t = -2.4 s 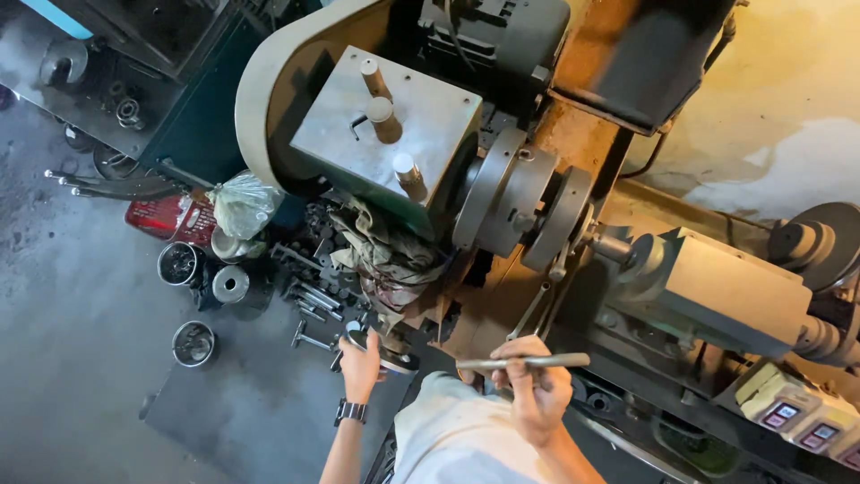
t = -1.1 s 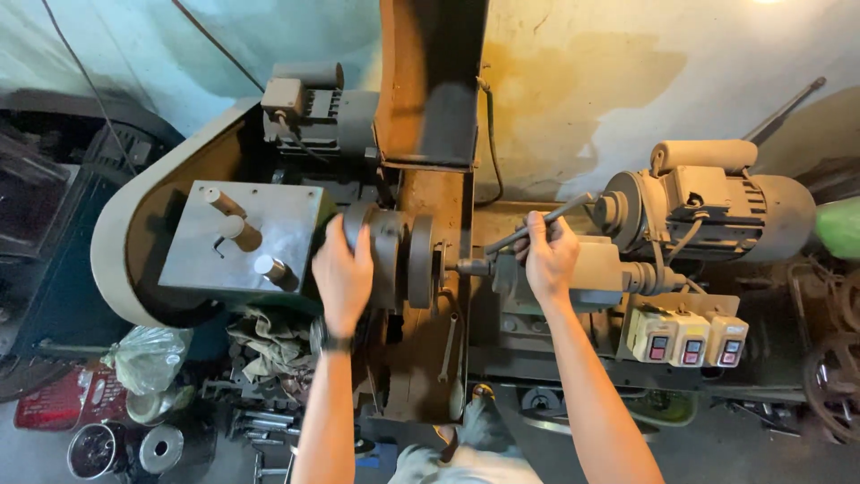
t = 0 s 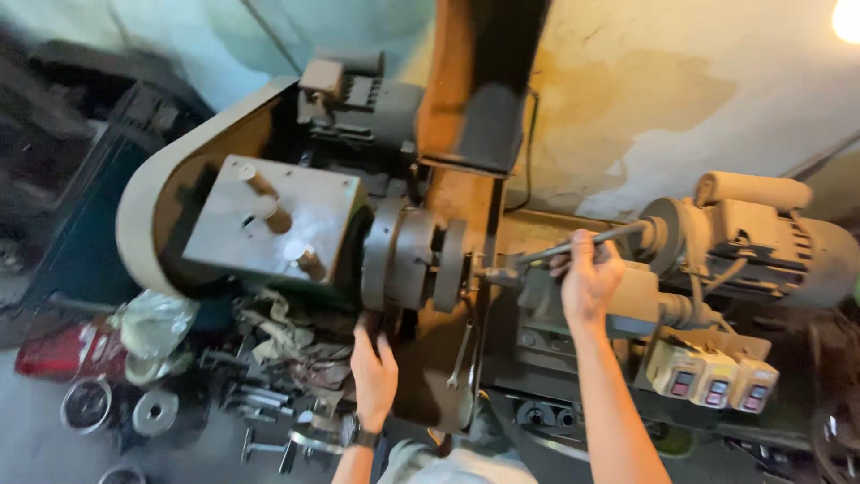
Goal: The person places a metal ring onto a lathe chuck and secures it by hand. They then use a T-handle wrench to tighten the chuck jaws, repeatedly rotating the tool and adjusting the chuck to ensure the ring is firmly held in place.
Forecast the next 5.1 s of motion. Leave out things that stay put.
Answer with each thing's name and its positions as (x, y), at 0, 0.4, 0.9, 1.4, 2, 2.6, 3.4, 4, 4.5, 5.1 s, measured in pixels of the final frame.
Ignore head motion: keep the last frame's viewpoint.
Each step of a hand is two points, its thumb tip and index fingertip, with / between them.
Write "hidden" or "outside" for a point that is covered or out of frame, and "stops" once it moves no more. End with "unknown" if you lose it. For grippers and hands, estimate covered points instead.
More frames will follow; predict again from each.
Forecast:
metal rod: (580, 243) (494, 330) (467, 368) (577, 236) (576, 239) (578, 242) (575, 245) (536, 354) hidden hidden
metal handwheel: (320, 444) (320, 434) (331, 426) (357, 446) stops
left hand: (380, 333)/(361, 314) (304, 418)/(276, 428) (306, 410)/(285, 421) (403, 229)/(383, 208) (386, 301)/(359, 279) (396, 232)/(375, 213) (399, 238)/(371, 213) (392, 239)/(362, 206) (406, 194)/(381, 200) (406, 194)/(381, 193)
right hand: (581, 232)/(572, 241) (489, 320)/(478, 325) (453, 364)/(444, 368) (581, 223)/(570, 233) (577, 228)/(565, 237) (581, 231)/(569, 239) (580, 235)/(568, 240) (522, 340)/(521, 338) (452, 369)/(438, 358) (453, 352)/(462, 335)

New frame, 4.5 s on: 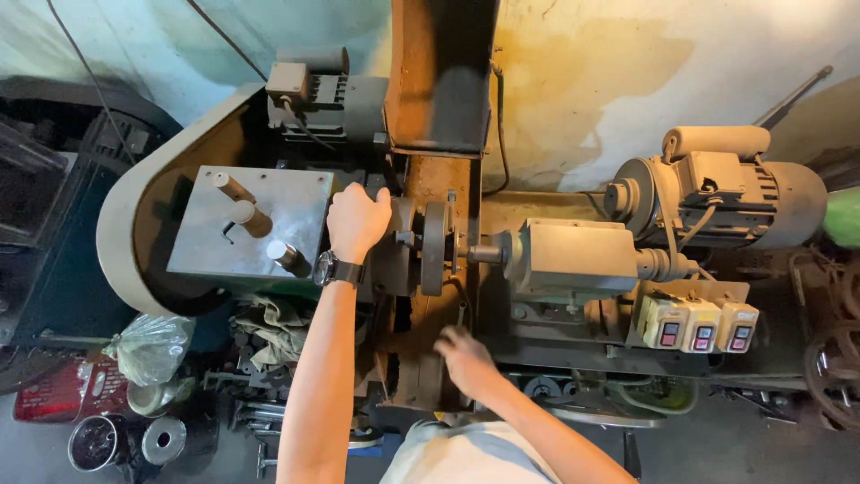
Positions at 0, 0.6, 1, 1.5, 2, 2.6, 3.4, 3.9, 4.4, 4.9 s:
small steel wrench: (460, 320) (455, 347) (439, 374) (464, 302) (461, 307) (468, 310) (463, 297) (474, 308) (466, 300) (462, 298)
left hand: (386, 190)/(362, 198) (386, 190)/(361, 192) (386, 192)/(360, 190) (385, 194)/(360, 192) (383, 195)/(359, 192) (374, 216)/(356, 204) (380, 212)/(362, 203) (376, 240)/(356, 221) (383, 214)/(357, 196) (379, 210)/(357, 202)
right hand: (449, 358)/(435, 349) (450, 341)/(457, 325) (433, 358)/(434, 351) (468, 280)/(466, 270) (459, 279)/(457, 276) (469, 282)/(469, 279) (461, 278)/(459, 273) (475, 283)/(474, 279) (466, 277)/(464, 270) (460, 279)/(458, 277)

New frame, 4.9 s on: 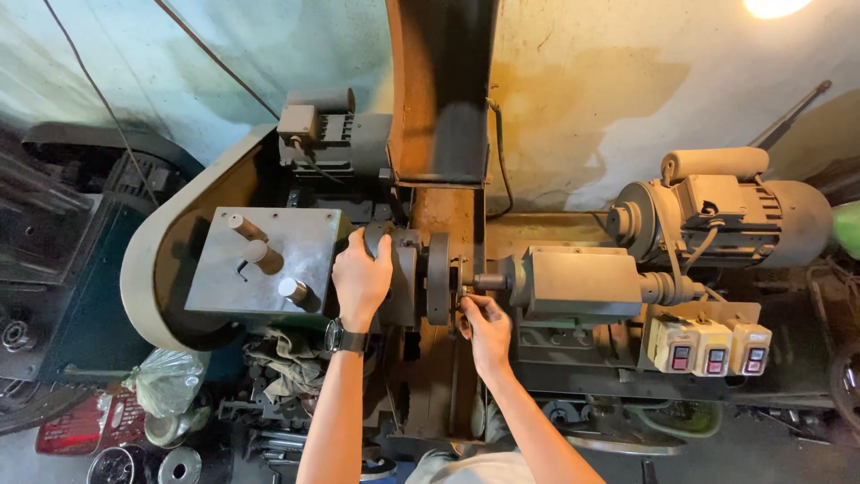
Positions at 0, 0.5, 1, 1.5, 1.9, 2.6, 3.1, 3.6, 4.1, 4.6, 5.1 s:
small steel wrench: (468, 323) (475, 331) (470, 324) (469, 326) (474, 333) (470, 332) (478, 336) (467, 328) (472, 342) (470, 347) (468, 348)
left hand: (385, 237)/(363, 229) (378, 254)/(357, 238) (386, 246)/(362, 230) (382, 247)/(361, 235) (375, 289)/(349, 268) (383, 252)/(366, 239) (379, 285)/(356, 264) (386, 250)/(358, 231) (383, 267)/(359, 249) (379, 265)/(355, 248) (377, 258)/(357, 241)
right hand: (467, 302)/(464, 300) (477, 304)/(475, 302) (473, 302)/(469, 299) (468, 300)/(466, 301) (475, 303)/(474, 301) (467, 300)/(464, 301) (480, 307)/(478, 305) (471, 303)/(467, 301) (466, 308)/(465, 308) (467, 345)/(469, 333) (448, 406)/(437, 396)

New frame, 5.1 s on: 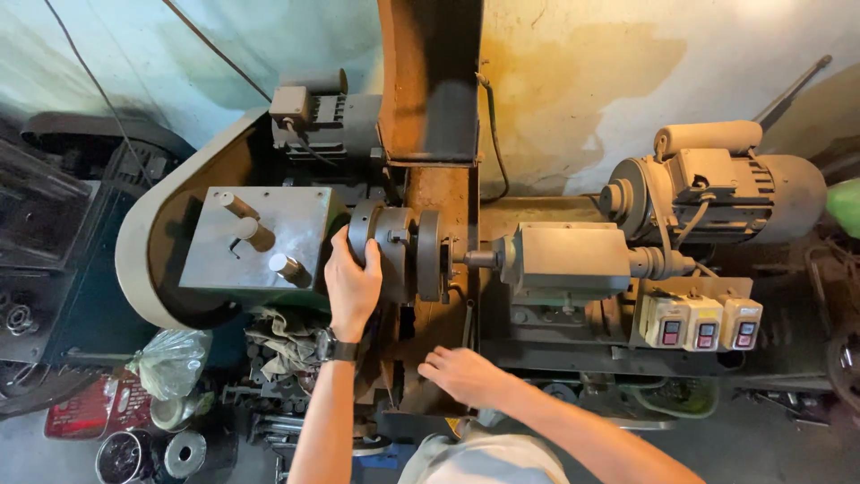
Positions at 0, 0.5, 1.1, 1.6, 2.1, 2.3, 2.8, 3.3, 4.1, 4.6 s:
metal rod: (458, 367) (469, 365) (458, 369) (457, 375) (456, 374) (455, 382) (423, 382) stops
metal handwheel: hidden hidden hidden (322, 444) (322, 444) (322, 444) (347, 444) (360, 436) (356, 437) (345, 437)
left hand: (372, 237)/(352, 221) (369, 242)/(349, 226) (381, 213)/(354, 198) (375, 316)/(343, 296) (379, 217)/(355, 205) (371, 262)/(346, 241) (298, 434)/(294, 439) (341, 450)/(340, 444) (373, 449)/(375, 442) (347, 459)/(341, 466)
right hand: (444, 385)/(434, 375) (457, 374)/(455, 370) (448, 377)/(445, 376) (447, 381)/(446, 381) (446, 381)/(445, 382) (446, 386)/(444, 385) (415, 391)/(413, 390) (417, 393)/(416, 393) (412, 393)/(408, 392) (410, 392)/(407, 393)

